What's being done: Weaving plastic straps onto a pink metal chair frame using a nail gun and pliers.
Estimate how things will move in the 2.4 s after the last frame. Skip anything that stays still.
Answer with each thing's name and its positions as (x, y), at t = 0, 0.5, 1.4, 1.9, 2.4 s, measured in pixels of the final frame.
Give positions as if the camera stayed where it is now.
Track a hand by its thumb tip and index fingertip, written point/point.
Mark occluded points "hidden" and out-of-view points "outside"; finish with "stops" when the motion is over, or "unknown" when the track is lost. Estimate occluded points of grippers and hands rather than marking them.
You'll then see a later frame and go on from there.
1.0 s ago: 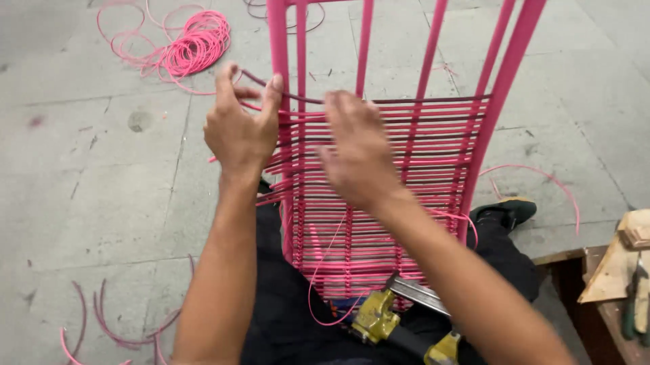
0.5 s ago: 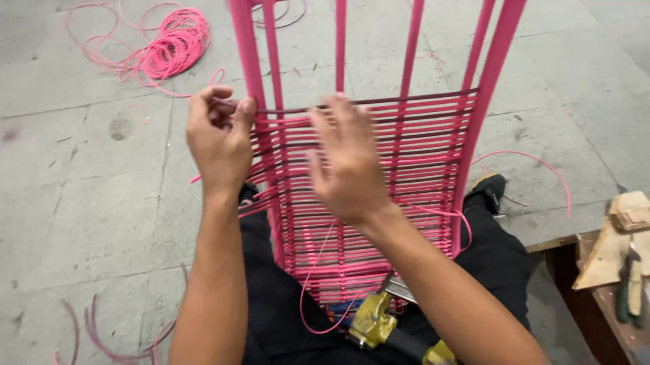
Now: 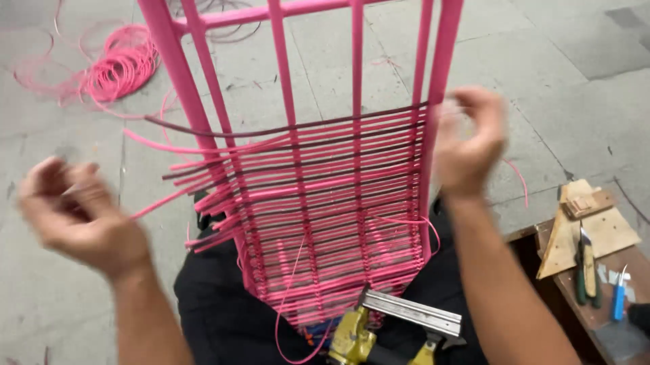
pink metal chair frame with woven straps: (327, 167) (337, 168) (338, 175) (344, 179) (343, 181)
left hand: (90, 171)/(73, 164) (181, 261)/(177, 261) (192, 253)/(189, 253) (235, 253)/(227, 256) (232, 262)/(226, 261)
right hand: (438, 101)/(441, 93) (442, 103)/(438, 102) (442, 161)/(450, 143) (447, 162)/(438, 160) (440, 164)/(436, 167)

